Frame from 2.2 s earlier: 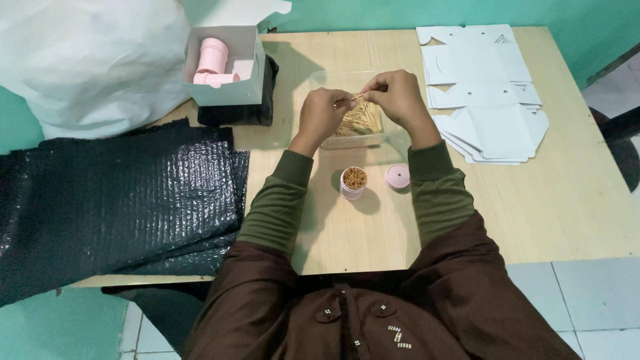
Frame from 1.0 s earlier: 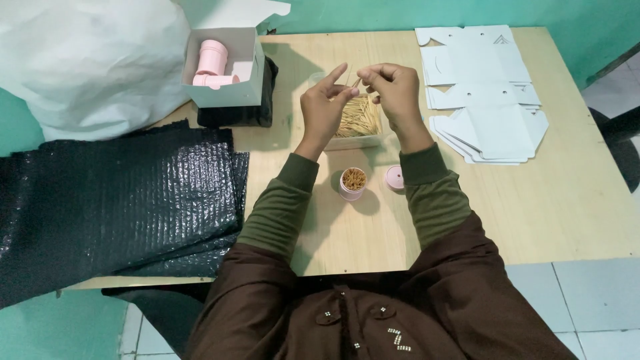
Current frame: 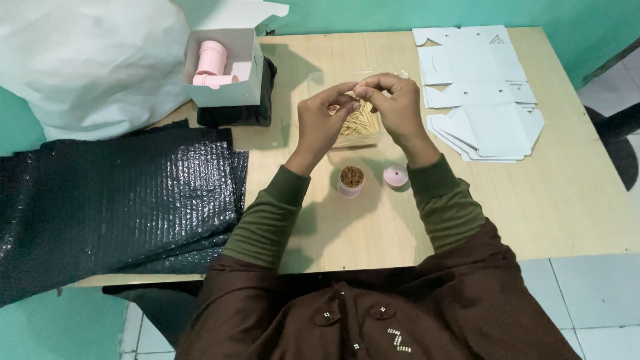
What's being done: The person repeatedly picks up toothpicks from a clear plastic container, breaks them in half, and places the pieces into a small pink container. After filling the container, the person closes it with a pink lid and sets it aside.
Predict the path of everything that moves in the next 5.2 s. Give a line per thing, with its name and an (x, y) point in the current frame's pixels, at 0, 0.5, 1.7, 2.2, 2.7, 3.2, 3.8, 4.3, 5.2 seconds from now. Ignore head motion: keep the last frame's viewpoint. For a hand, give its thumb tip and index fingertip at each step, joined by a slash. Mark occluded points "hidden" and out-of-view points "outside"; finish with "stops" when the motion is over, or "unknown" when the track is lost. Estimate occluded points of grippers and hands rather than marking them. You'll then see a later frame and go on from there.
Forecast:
small bunch of toothpicks: (355, 95) (352, 164) (352, 180) hidden hidden hidden hidden hidden hidden
small bunch of toothpicks: hidden hidden hidden hidden hidden (349, 110) (352, 100) (348, 100) (345, 170)
left hand: (361, 107)/(356, 84) (355, 170)/(347, 131) (354, 184)/(352, 152) (340, 122)/(343, 114) (335, 119)/(332, 115) (337, 125)/(345, 112) (346, 107)/(344, 109) (348, 105)/(349, 108) (343, 167)/(346, 158)
right hand: (356, 89)/(357, 88) (351, 159)/(353, 148) (354, 175)/(351, 160) (349, 110)/(347, 107) (354, 121)/(355, 120) (355, 118)/(357, 119) (354, 87)/(351, 80) (350, 92)/(346, 81) (351, 172)/(350, 170)

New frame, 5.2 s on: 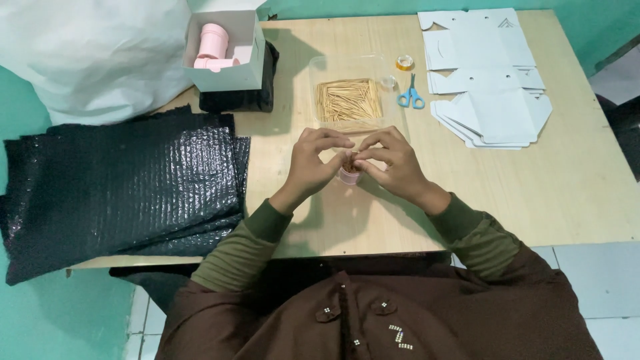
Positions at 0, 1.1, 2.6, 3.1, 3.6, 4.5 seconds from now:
small bunch of toothpicks: hidden (354, 101) (350, 77) (353, 77) (358, 103) (356, 156)
left hand: (348, 154)/(352, 145) (343, 107)/(342, 102) (350, 88)/(345, 83) (358, 88)/(355, 83) (362, 113)/(364, 107) (354, 156)/(359, 144)
right hand: (357, 159)/(356, 157) (361, 108)/(364, 105) (365, 69)/(365, 61) (351, 66)/(353, 61) (353, 97)/(357, 80) (361, 157)/(356, 154)

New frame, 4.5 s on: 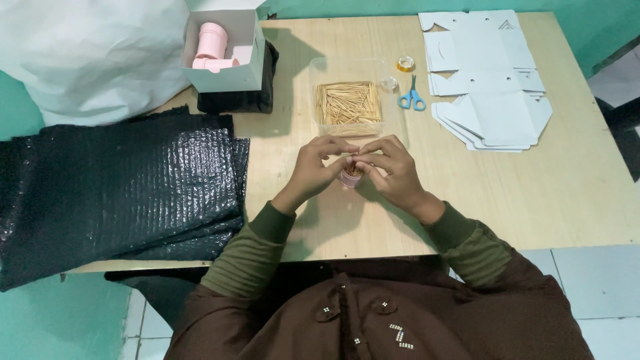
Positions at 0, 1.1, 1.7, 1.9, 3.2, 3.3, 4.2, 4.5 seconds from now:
small bunch of toothpicks: hidden hidden hidden hidden (358, 75) (357, 75) (361, 151) (356, 163)
left hand: (351, 160)/(356, 148) (348, 155)/(356, 134) (342, 107)/(347, 99) (346, 115)/(343, 108) (356, 92)/(355, 85) (355, 91)/(356, 86) (363, 161)/(362, 153) (353, 157)/(359, 147)
right hand: (358, 161)/(353, 158) (371, 157)/(361, 158) (368, 102)/(361, 98) (359, 112)/(355, 109) (370, 75)/(364, 62) (368, 70)/(361, 60) (360, 146)/(364, 135) (362, 161)/(360, 155)

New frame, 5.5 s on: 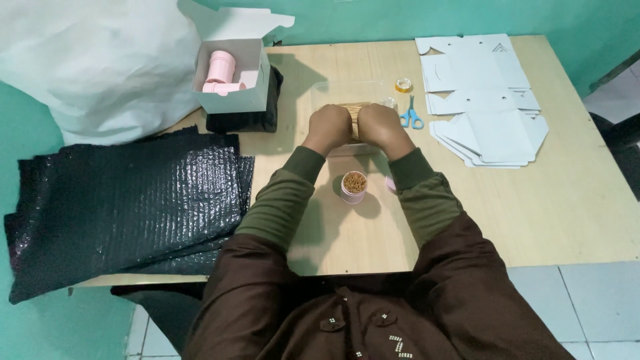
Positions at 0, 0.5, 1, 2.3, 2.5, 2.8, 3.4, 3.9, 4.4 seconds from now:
small bunch of toothpicks: hidden (357, 126) (360, 104) (363, 135) (363, 163) (362, 178) (364, 178) hidden hidden
left hand: (348, 134)/(348, 130) (353, 136)/(353, 129) (358, 114)/(358, 110) (366, 144)/(364, 132) (368, 171)/(366, 160) (364, 181)/(364, 153) (360, 170)/(363, 144) (370, 182)/(373, 152) (351, 137)/(351, 126)
right hand: (363, 130)/(366, 130) (365, 128)/(363, 129) (365, 100)/(360, 89) (359, 129)/(362, 120) (359, 158)/(362, 149) (361, 173)/(360, 165) (371, 177)/(369, 172) (377, 167)/(376, 159) (360, 133)/(361, 129)

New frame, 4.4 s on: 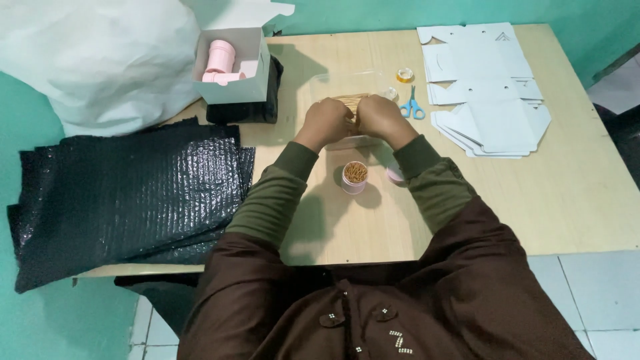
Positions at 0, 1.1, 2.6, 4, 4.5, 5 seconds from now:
left hand: (352, 131)/(352, 120) (350, 103)/(347, 88) (353, 108)/(331, 69) (361, 176)/(360, 150) (347, 130)/(347, 123) (352, 124)/(352, 120)
right hand: (361, 127)/(362, 123) (354, 110)/(355, 104) (355, 125)/(353, 120) (370, 161)/(364, 160) (359, 124)/(360, 121) (363, 120)/(361, 121)

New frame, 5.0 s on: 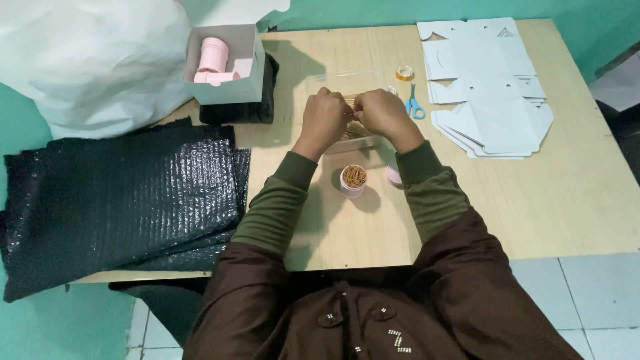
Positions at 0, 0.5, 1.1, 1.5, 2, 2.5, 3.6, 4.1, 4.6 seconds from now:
small bunch of toothpicks: (353, 111) (360, 100) (363, 93) (361, 92) (359, 97) (349, 76) (352, 103) (361, 161) (362, 169)
left hand: (348, 119)/(348, 115) (351, 115)/(352, 109) (352, 105)/(350, 101) (353, 108)/(353, 102) (353, 109)/(352, 103) (347, 89)/(346, 84) (353, 114)/(351, 106) (365, 165)/(364, 163) (362, 164)/(363, 156)
right hand: (359, 115)/(358, 116) (361, 109)/(361, 98) (374, 89)/(372, 79) (366, 95)/(362, 79) (370, 88)/(365, 80) (372, 87)/(362, 75) (352, 99)/(351, 85) (363, 159)/(360, 151) (365, 169)/(365, 162)

